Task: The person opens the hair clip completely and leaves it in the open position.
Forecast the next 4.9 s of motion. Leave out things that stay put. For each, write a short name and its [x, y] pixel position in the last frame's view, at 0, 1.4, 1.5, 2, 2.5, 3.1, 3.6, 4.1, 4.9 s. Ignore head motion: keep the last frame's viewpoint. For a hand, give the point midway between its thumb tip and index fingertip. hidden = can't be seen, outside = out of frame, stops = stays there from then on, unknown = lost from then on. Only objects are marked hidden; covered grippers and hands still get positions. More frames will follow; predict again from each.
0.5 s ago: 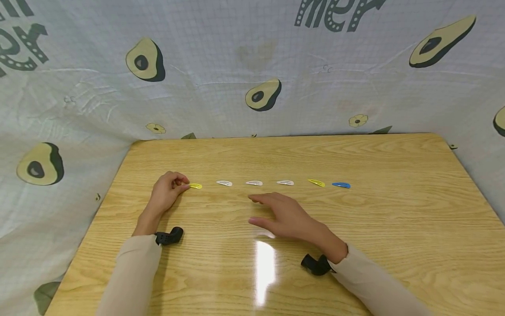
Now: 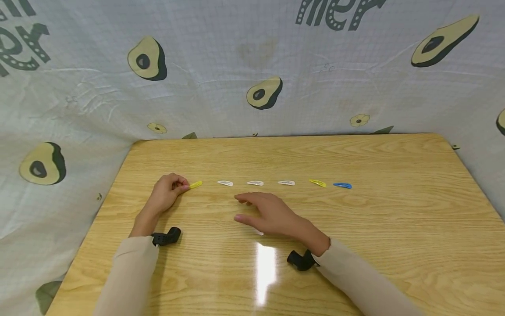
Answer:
yellow snap hair clip: [195, 184] [198, 195] [199, 197] [202, 201] [209, 199] [224, 199] [238, 203] [252, 203] [273, 209]
left hand: [185, 186] [189, 196] [190, 197] [193, 200] [200, 200] [214, 200] [228, 205] [243, 206] [263, 211]
right hand: [232, 207] [202, 194] [202, 195] [205, 202] [211, 198] [225, 199] [239, 202] [253, 202] [274, 208]

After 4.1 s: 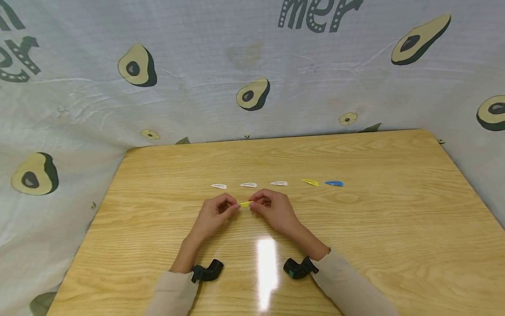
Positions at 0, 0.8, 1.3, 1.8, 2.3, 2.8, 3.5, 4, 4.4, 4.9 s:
yellow snap hair clip: [245, 204] [265, 208] [275, 217] [283, 228] stops
left hand: [236, 207] [256, 211] [266, 220] [273, 231] stops
right hand: [246, 203] [266, 208] [277, 216] [286, 227] stops

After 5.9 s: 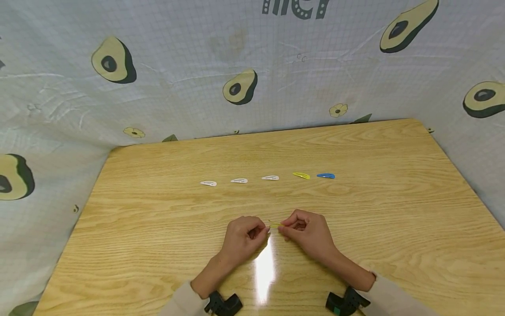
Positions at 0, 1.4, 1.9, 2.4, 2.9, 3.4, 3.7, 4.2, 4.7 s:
yellow snap hair clip: [275, 225] [243, 212] [227, 205] [211, 201] [199, 195] [190, 193] [186, 194] [182, 192] [178, 189]
left hand: [263, 231] [233, 214] [215, 207] [199, 203] [187, 197] [180, 194] [177, 194] [171, 192] [167, 191]
right hand: [277, 228] [247, 214] [231, 207] [215, 203] [203, 198] [195, 195] [190, 194] [185, 194] [181, 191]

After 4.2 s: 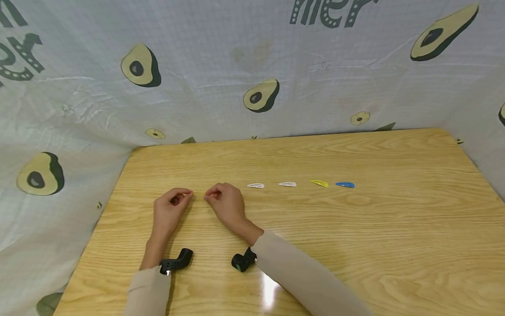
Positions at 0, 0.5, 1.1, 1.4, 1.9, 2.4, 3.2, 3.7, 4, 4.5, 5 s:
left hand: [189, 194] [185, 192] [184, 191] [183, 191] [185, 191] [187, 191] [188, 191] [205, 193] [211, 190] [214, 187] [215, 184]
right hand: [202, 196] [198, 193] [196, 193] [195, 192] [198, 191] [201, 190] [211, 189] [222, 188] stops

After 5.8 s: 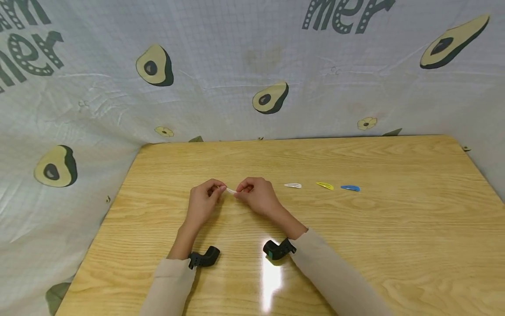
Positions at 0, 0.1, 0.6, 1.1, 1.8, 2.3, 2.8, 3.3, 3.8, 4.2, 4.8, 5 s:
white snap hair clip: [231, 190] [232, 191] [244, 196] [260, 205] [282, 217] [295, 224] [300, 226] stops
left hand: [223, 188] [224, 189] [234, 196] [250, 205] [273, 219] [284, 227] [289, 227] [289, 229] stops
right hand: [233, 194] [234, 194] [246, 198] [262, 206] [286, 217] [298, 224] [301, 227] [301, 228] [300, 230] stops

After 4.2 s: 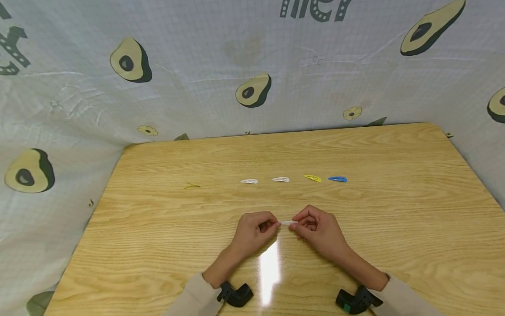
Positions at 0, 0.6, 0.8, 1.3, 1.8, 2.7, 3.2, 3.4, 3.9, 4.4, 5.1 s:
white snap hair clip: [287, 222] [287, 222] [286, 222] [286, 222] [286, 222] [286, 223] [285, 219] [279, 215] [263, 207] [244, 198] [229, 188]
left hand: [275, 226] [275, 227] [275, 226] [274, 226] [274, 226] [276, 227] [276, 220] [271, 217] [255, 210] [235, 200] [219, 189]
right hand: [289, 224] [289, 225] [288, 225] [288, 225] [288, 226] [288, 224] [288, 222] [283, 218] [268, 210] [249, 201] [233, 187]

